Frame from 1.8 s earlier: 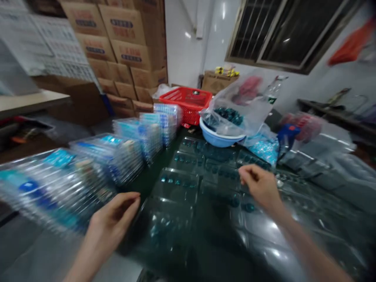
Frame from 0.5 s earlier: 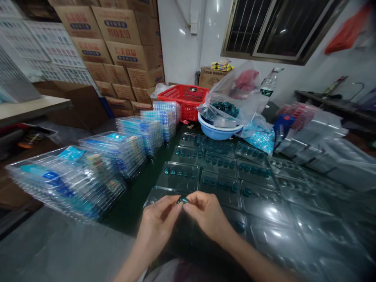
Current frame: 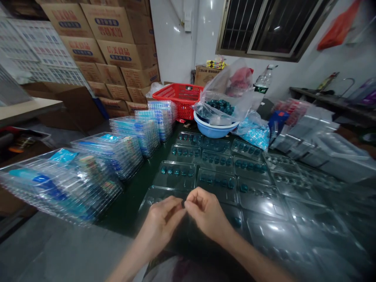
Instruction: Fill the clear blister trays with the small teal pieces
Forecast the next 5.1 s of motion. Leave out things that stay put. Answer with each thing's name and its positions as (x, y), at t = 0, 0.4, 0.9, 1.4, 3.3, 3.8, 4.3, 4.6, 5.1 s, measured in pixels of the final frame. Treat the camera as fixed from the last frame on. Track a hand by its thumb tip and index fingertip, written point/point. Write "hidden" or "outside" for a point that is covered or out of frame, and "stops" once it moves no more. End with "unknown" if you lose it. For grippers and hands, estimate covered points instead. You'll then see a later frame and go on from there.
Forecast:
small teal piece: (183, 204) (186, 212) (190, 217) hidden (272, 183) (254, 186) stops
left hand: (185, 210)/(186, 215) (191, 218)/(184, 229) (190, 218)/(185, 235) (191, 223)/(196, 229) (225, 205)/(226, 193) unknown
right hand: (188, 204)/(189, 208) (189, 216)/(190, 215) (195, 214)/(195, 223) (197, 216)/(198, 224) (272, 187)/(269, 185) (256, 185)/(252, 182) (252, 186)/(250, 188) (252, 189)/(251, 177) (186, 222)/(179, 213)

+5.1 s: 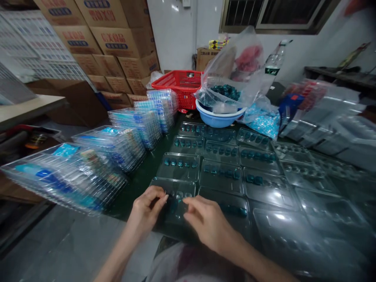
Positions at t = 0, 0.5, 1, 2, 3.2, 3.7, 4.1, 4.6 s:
small teal piece: (165, 199) (192, 192) (208, 192) (218, 203) (279, 182) (269, 178) (266, 177) (267, 181)
small teal piece: hidden hidden hidden hidden (211, 193) (193, 180) (204, 183) (217, 187)
left hand: (167, 197)/(168, 199) (189, 191)/(192, 186) (205, 197)/(211, 187) (212, 211)/(220, 213) (217, 184)/(219, 186) (202, 185)/(200, 174) (212, 184)/(211, 181) (220, 187)/(226, 181)
right hand: (189, 213)/(181, 204) (196, 198)/(194, 197) (210, 198)/(209, 197) (222, 200)/(221, 208) (276, 186)/(271, 180) (271, 177)/(267, 176) (267, 176)/(265, 175) (269, 181)/(266, 179)

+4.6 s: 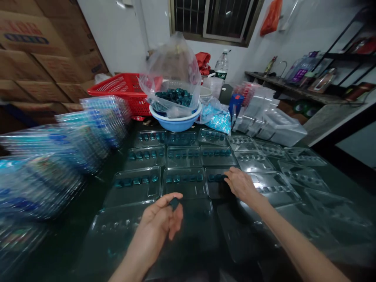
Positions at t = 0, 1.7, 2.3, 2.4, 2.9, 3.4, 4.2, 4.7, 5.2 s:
small teal piece: (175, 203) (235, 177) stops
small teal piece: hidden hidden (130, 238) (131, 239) (170, 224) (184, 226) (221, 215) (248, 172) (238, 172)
left hand: (176, 204)/(183, 194) (111, 229)/(111, 217) (126, 247)/(133, 234) (131, 247)/(136, 236) (173, 232)/(176, 213) (194, 230)/(190, 232) (221, 208)/(220, 220) (227, 178)/(227, 178) (237, 176)/(235, 172)
right hand: (227, 177)/(225, 176) (233, 176)/(233, 179) (214, 200)/(212, 188) (186, 226)/(183, 216) (178, 224)/(175, 232) (195, 225)/(193, 232) (231, 224)/(222, 212) (251, 177)/(249, 173) (245, 174)/(242, 174)

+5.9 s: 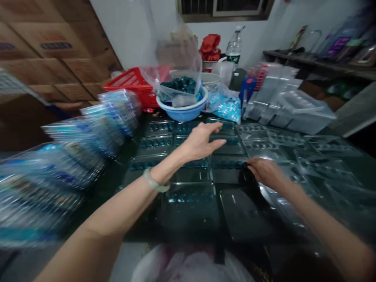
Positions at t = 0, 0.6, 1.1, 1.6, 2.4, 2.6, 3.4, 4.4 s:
left hand: (221, 144)/(222, 130) (138, 216)/(146, 207) (148, 215)/(149, 218) (127, 225)/(131, 222) (123, 229)/(129, 220) (122, 235)/(130, 225) (118, 225)/(124, 229) (115, 218)/(120, 224)
right hand: (251, 166)/(247, 166) (222, 198)/(217, 191) (196, 222)/(189, 220) (184, 211)/(180, 216) (149, 223)/(149, 222) (146, 227)/(148, 226) (144, 217)/(142, 223) (148, 219)/(148, 226)

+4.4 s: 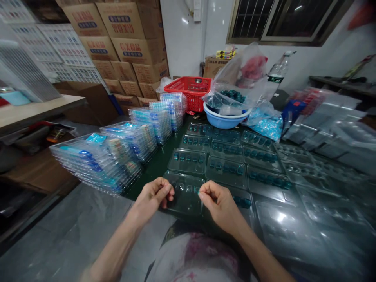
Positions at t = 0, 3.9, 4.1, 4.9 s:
handful of teal pieces: hidden (189, 141) (173, 173) (295, 198)
left hand: (174, 186)/(175, 193) (196, 139)/(196, 131) (181, 170)/(178, 161) (292, 208)/(297, 202)
right hand: (202, 194)/(202, 200) (259, 226)/(256, 224) (235, 214)/(231, 215) (292, 243)/(283, 241)

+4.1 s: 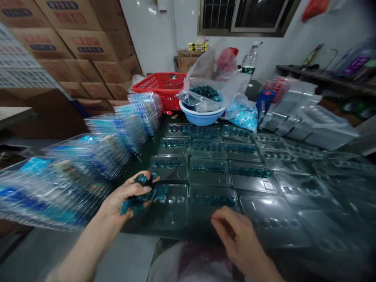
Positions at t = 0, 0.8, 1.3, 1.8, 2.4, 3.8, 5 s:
handful of teal pieces: (141, 194) (257, 191) (276, 203) (258, 209) stops
small teal piece: hidden hidden hidden hidden (275, 191) hidden (186, 222)
left hand: (151, 188)/(148, 177) (269, 201)/(273, 194) (273, 208)/(290, 196) (281, 191)/(292, 178) (275, 190)/(272, 188) (193, 218)/(194, 215) (189, 230)/(186, 228)
right hand: (217, 223)/(213, 225) (273, 235)/(265, 234) (294, 214)/(290, 203) (292, 210)/(287, 197) (282, 199)/(279, 197) (228, 204)/(227, 197) (188, 232)/(186, 218)

